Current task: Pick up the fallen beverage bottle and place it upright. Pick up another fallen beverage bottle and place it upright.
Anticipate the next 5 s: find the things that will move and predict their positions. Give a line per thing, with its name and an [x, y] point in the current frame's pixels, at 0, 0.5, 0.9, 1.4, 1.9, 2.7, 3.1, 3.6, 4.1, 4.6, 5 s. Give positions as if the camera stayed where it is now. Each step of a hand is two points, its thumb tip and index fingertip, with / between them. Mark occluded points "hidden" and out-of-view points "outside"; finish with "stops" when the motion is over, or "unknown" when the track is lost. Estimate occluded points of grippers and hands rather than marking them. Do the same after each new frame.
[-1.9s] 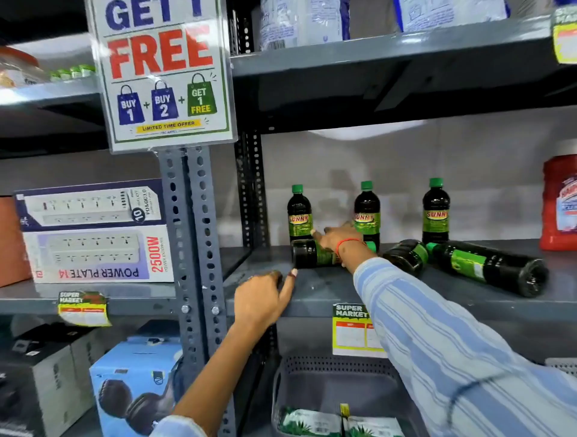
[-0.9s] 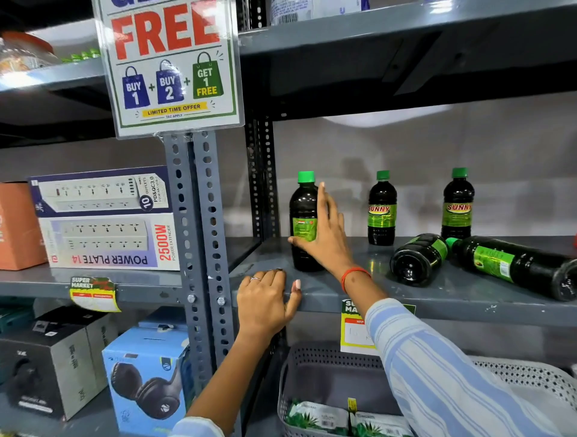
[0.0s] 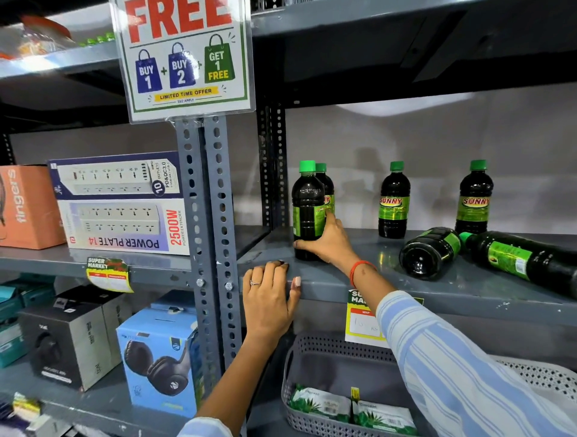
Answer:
dark Sunny bottle with green cap: [309, 214] [304, 214] [301, 215] [301, 213] [289, 219] stops
dark Sunny bottle with green cap: [431, 251] [431, 251] [431, 251] [431, 251] [431, 251] [434, 256] [425, 217] [408, 216] [400, 215] [397, 215] [395, 215]
left hand: [292, 269]/[280, 273] [292, 270]/[279, 273] [289, 270]/[277, 274] [292, 271]/[281, 264] [298, 273]/[264, 242] [394, 274]/[363, 281] [390, 278]/[361, 274] [387, 277]/[358, 274] [390, 272]/[358, 272] [386, 276]/[359, 272] [386, 277]/[360, 272]
right hand: [293, 244]/[318, 216] [296, 247]/[310, 223] [288, 248]/[310, 219] [288, 246]/[304, 227] [276, 257]/[291, 235] [402, 237]/[419, 246] [397, 227]/[446, 187] [381, 245]/[415, 214] [379, 250]/[401, 220] [386, 252]/[396, 226] [386, 252]/[391, 230]

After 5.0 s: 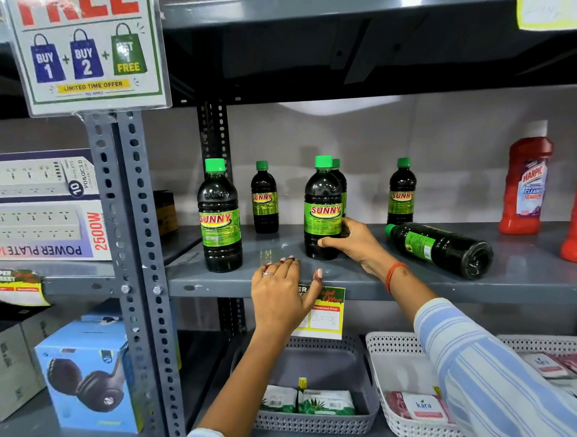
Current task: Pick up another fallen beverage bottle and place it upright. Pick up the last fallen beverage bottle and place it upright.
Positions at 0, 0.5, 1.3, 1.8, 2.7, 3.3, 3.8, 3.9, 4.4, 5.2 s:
dark Sunny bottle with green cap: [438, 249] [438, 249] [429, 248] [421, 212] [422, 211] [420, 213] [427, 217] [427, 217] [461, 217] [467, 218]
left hand: [314, 270]/[294, 267] [322, 268]/[280, 232] [410, 267]/[375, 261] [405, 267]/[378, 281] [402, 267]/[376, 280] [404, 267]/[378, 282] [415, 264]/[374, 252] [429, 261]/[380, 235] [467, 265]/[447, 248] [463, 264]/[454, 251]
right hand: [318, 246]/[323, 225] [315, 255]/[318, 231] [415, 256]/[431, 239] [410, 230]/[424, 214] [402, 238]/[428, 212] [407, 246]/[415, 223] [453, 222]/[466, 201] [447, 232]/[457, 210] [479, 261]/[466, 242] [477, 268]/[471, 245]

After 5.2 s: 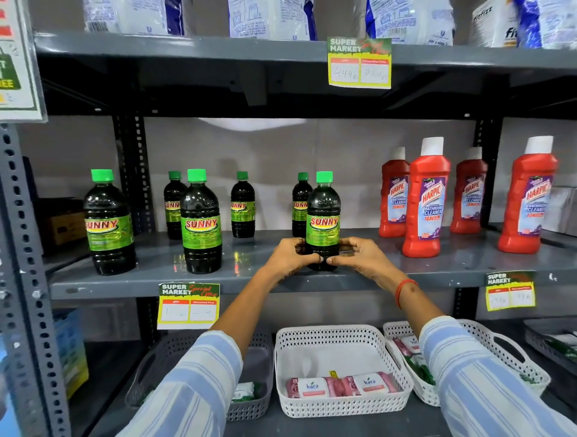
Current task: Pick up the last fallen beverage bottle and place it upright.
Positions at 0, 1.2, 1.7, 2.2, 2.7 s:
dark Sunny bottle with green cap: [201, 223] [231, 223] stops
left hand: [320, 260]/[318, 250] [224, 256]/[220, 244] [170, 239]/[121, 215] [115, 260]/[107, 251] [110, 260]/[101, 255]
right hand: [328, 263]/[331, 245] [232, 263]/[233, 245] [199, 227]/[218, 200] [123, 253]/[126, 242] [112, 257]/[124, 242]

